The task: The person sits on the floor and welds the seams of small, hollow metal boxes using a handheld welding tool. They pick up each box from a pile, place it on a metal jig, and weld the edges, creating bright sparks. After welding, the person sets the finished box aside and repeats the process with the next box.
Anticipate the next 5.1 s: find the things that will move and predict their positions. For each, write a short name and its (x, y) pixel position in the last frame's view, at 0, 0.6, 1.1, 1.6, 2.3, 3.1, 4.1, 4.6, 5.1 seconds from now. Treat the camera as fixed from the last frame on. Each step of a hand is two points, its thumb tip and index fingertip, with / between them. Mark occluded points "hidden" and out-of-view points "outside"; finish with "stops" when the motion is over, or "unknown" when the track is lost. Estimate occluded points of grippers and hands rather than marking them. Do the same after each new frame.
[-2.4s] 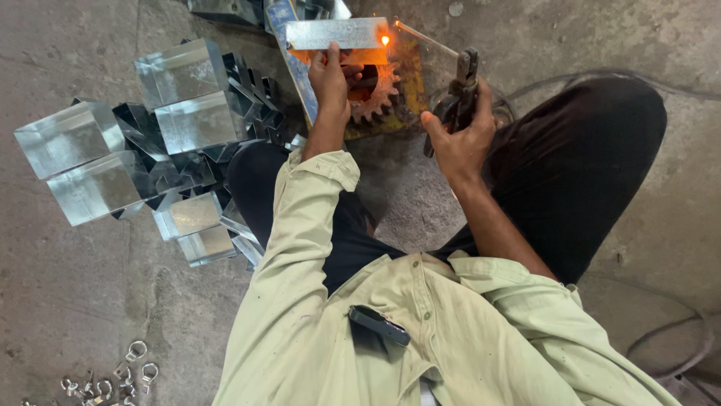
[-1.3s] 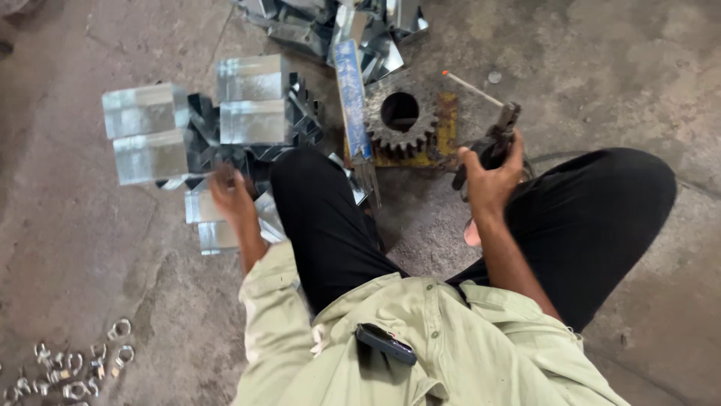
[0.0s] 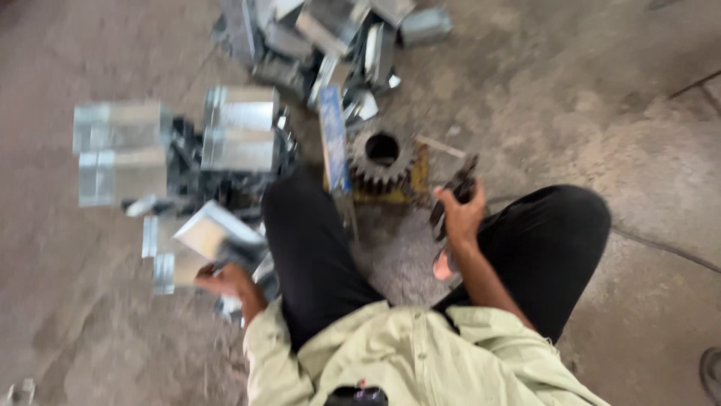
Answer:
welding electrode holder with rod: (456, 192) (461, 197) (468, 208) (471, 197) (466, 185) (461, 184) (474, 183) stops
hollow sheet-metal box: (220, 237) (353, 155) (381, 170) (395, 155) (395, 144) (391, 145) (396, 144) (397, 147) (385, 146)
left hand: (220, 262)/(207, 264) (318, 171)/(318, 141) (358, 170)/(371, 152) (365, 169)/(380, 149) (380, 179)/(379, 151) (381, 180)/(379, 155) (386, 175)/(382, 147) (377, 153)/(372, 133) (367, 170)/(388, 143)
right hand: (440, 189)/(455, 183) (440, 198)/(472, 185) (449, 207)/(480, 197) (445, 204)/(485, 186) (442, 198)/(477, 176) (441, 199)/(473, 174) (448, 194)/(483, 175) stops

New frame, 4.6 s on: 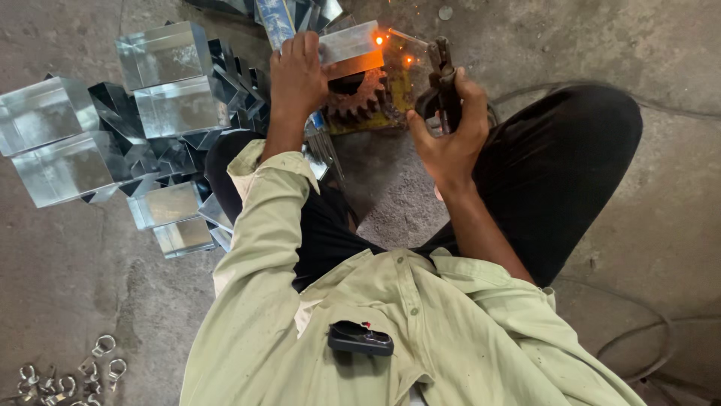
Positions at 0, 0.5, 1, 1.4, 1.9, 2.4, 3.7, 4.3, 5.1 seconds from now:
hollow sheet-metal box: (344, 52) (324, 56) (332, 39) (336, 41) (339, 41) (338, 42) (342, 47) (343, 55) (338, 41)
left hand: (328, 62)/(312, 36) (320, 90)/(336, 45) (329, 52)/(330, 15) (333, 55)/(337, 18) (323, 51)/(317, 11) (317, 44)/(313, 16) (339, 67)/(330, 12) (355, 66)/(344, 38) (331, 54)/(335, 48)
right hand: (413, 110)/(455, 74) (412, 112)/(455, 72) (411, 115)/(457, 73) (406, 114)/(450, 70) (408, 114)/(450, 70) (408, 115)/(451, 70) (417, 110)/(461, 72) stops

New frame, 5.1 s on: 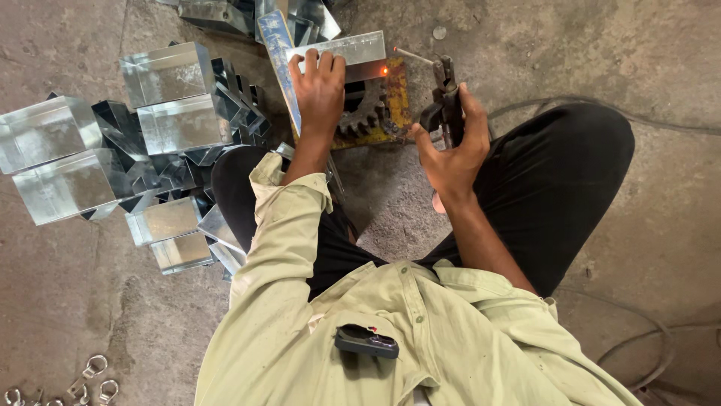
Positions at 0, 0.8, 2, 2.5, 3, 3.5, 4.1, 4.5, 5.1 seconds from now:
welding electrode holder with rod: (448, 101) (440, 109) (436, 111) (447, 92) (448, 92) (446, 95) (438, 97) stops
left hand: (332, 69)/(335, 62) (342, 85)/(346, 62) (347, 85)/(348, 61) (344, 84)/(342, 64) (348, 65)/(331, 26) (331, 85)/(338, 44) (343, 70)/(339, 28) (327, 74)/(311, 44) (321, 76)/(308, 57)
right hand: (418, 123)/(461, 84) (410, 117)/(454, 78) (411, 116)/(452, 79) (418, 115)/(457, 81) (416, 116)/(463, 76) (415, 113)/(461, 76) (412, 118)/(453, 77) (411, 119)/(449, 77) (410, 118)/(445, 78)

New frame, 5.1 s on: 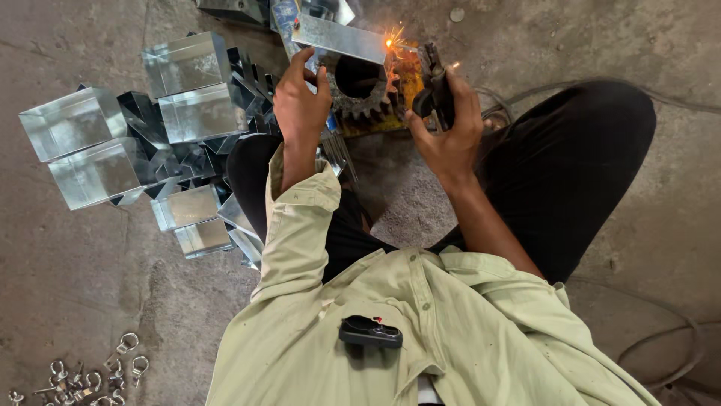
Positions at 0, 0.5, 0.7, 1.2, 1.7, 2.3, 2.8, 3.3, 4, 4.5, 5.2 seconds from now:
welding electrode holder with rod: (436, 88) (436, 85) (440, 92) (434, 83) (448, 80) (444, 81) (436, 92) (429, 102) (410, 130) (419, 136) (431, 122)
hollow sheet-metal box: (339, 41) (340, 41) (338, 41) (334, 41) (335, 41) (330, 44) (321, 65) (174, 16) hidden hidden hidden
hollow sheet-metal box: (234, 214) (234, 214) (234, 214) (234, 214) (234, 214) (234, 214) (234, 214) (234, 226) (234, 234) (235, 240) (179, 55)
left hand: (323, 69)/(310, 50) (323, 70)/(311, 50) (323, 72)/(312, 47) (323, 69)/(312, 48) (319, 68)/(305, 43) (334, 72)/(338, 23) (305, 64)/(309, 48) (174, 12)/outside (253, 239)/(252, 248) (233, 233)/(240, 235) (234, 81)/(162, 42)
right hand: (413, 111)/(449, 68) (410, 109)/(448, 66) (416, 113)/(432, 88) (414, 116)/(432, 84) (416, 103)/(461, 63) (413, 104)/(460, 65) (404, 115)/(449, 75) (401, 123)/(444, 85) (415, 106)/(405, 125) (421, 116)/(418, 125) (418, 119)/(432, 108)

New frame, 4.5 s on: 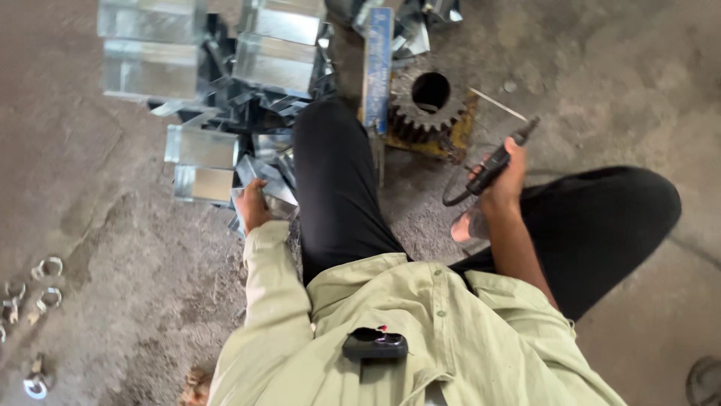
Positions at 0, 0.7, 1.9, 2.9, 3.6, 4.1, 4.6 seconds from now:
welding electrode holder with rod: (498, 160) (524, 150) (525, 139) (530, 139) (530, 137) (542, 141) (542, 143)
hollow sheet-metal box: (266, 183) outside (462, 79) (460, 81) (459, 82) (463, 82) (436, 73)
left hand: (259, 177)/(261, 183) (372, 37)/outside (424, 76)/(438, 44) (410, 63)/(419, 47) (413, 61)/(422, 47) (429, 64)/(438, 38) (435, 66)/(424, 69)
right hand: (513, 143)/(498, 151) (519, 142)/(526, 140) (483, 149)/(549, 126) (487, 150)/(553, 127) (490, 152)/(545, 126) (499, 150)/(565, 134) (496, 150)/(563, 137)

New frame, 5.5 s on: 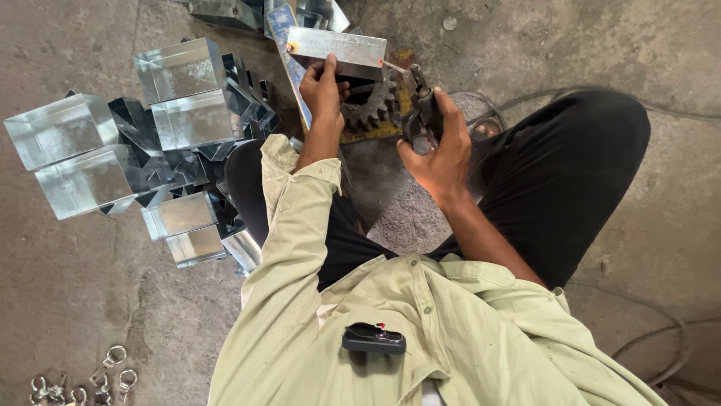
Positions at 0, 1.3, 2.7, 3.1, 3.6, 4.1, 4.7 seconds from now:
welding electrode holder with rod: (426, 107) (446, 99) (441, 99) (445, 96) (443, 97) (444, 96) (455, 91)
hollow sheet-metal box: (337, 53) (340, 58) (347, 60) (353, 63) stops
left hand: (330, 56)/(334, 65) (333, 61)/(331, 61) (357, 60)/(351, 42) (328, 54)/(324, 39) (321, 58)/(318, 42) (323, 61)/(320, 42) (315, 57)/(310, 39)
right hand: (404, 139)/(439, 88) (415, 130)/(461, 83) (407, 126)/(460, 79) (414, 126)/(463, 83) (413, 123)/(462, 80) (415, 125)/(451, 82) (422, 120)/(477, 77)

